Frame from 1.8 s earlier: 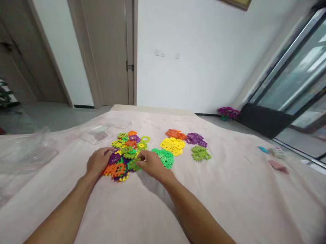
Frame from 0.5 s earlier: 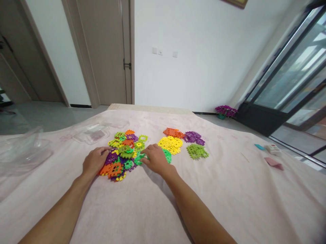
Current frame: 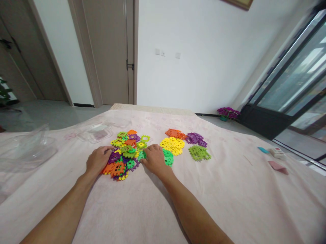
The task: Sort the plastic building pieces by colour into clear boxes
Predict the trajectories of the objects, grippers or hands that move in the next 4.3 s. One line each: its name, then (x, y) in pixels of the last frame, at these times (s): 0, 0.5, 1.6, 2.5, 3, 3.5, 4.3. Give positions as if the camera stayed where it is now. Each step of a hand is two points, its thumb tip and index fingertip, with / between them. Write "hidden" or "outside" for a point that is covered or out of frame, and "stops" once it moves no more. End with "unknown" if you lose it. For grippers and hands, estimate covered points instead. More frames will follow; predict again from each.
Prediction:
small green gear: (142, 155) (142, 155) (156, 150) hidden hidden hidden hidden
lime green square piece: (129, 155) (129, 155) (129, 155) (134, 151) (180, 140) hidden hidden
right hand: (141, 160)/(144, 153) (141, 160)/(145, 153) (159, 151)/(158, 150) (137, 151)/(137, 151) (186, 138)/(183, 136) (186, 141)/(184, 138) (143, 150)/(142, 146)

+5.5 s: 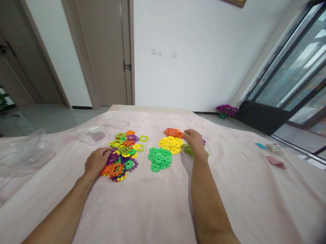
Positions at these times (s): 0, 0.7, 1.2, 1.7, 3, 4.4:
right hand: (185, 135)/(184, 133) (144, 150)/(143, 150) (144, 150)/(142, 151) (143, 144)/(146, 148) (182, 137)/(181, 131) unknown

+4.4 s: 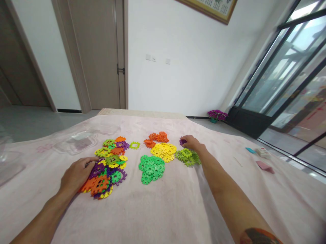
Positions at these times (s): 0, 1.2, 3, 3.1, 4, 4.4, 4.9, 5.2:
purple toothed square frame: (121, 176) (121, 176) hidden (186, 140) hidden hidden hidden hidden
small purple piece: hidden hidden hidden hidden hidden (123, 157) (179, 140) hidden

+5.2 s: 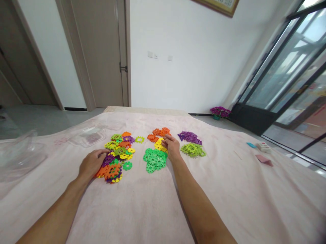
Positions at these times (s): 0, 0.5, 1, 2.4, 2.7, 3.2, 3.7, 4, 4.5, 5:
orange lattice square: (113, 171) (113, 171) (113, 171) (111, 173) (121, 159) (135, 151) (159, 133) hidden hidden hidden
solid orange square: (103, 171) (103, 171) (103, 171) (103, 171) (109, 160) (110, 153) (113, 154) (115, 153) (136, 141) (157, 133)
left hand: (105, 153)/(109, 152) (104, 155)/(107, 153) (103, 157)/(106, 155) (102, 155)/(106, 154) (100, 151)/(106, 151) (111, 153)/(110, 156) (111, 155)/(115, 151) (111, 155)/(116, 149) (109, 154)/(112, 143) (100, 151)/(103, 144)
right hand: (165, 139)/(166, 135) (163, 143)/(162, 138) (153, 148)/(148, 144) (116, 175)/(115, 174) (130, 157)/(127, 157) (141, 149)/(139, 150) (161, 137)/(160, 133) (138, 149)/(136, 147) (139, 144)/(139, 139) (162, 137)/(164, 137)

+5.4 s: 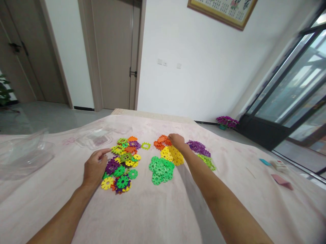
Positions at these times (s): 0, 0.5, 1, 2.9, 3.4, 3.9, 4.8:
yellow gear: hidden hidden hidden (132, 168) (132, 168) (132, 168) (126, 176)
right hand: (170, 138)/(169, 140) (160, 149)/(160, 143) unknown

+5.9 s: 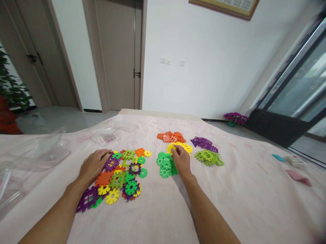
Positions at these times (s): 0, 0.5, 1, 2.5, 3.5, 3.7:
right hand: (173, 149)/(172, 146) (167, 152)/(163, 148) (142, 167)/(138, 163) (150, 156)/(148, 157) (149, 159)/(145, 157) (141, 165)/(138, 160)

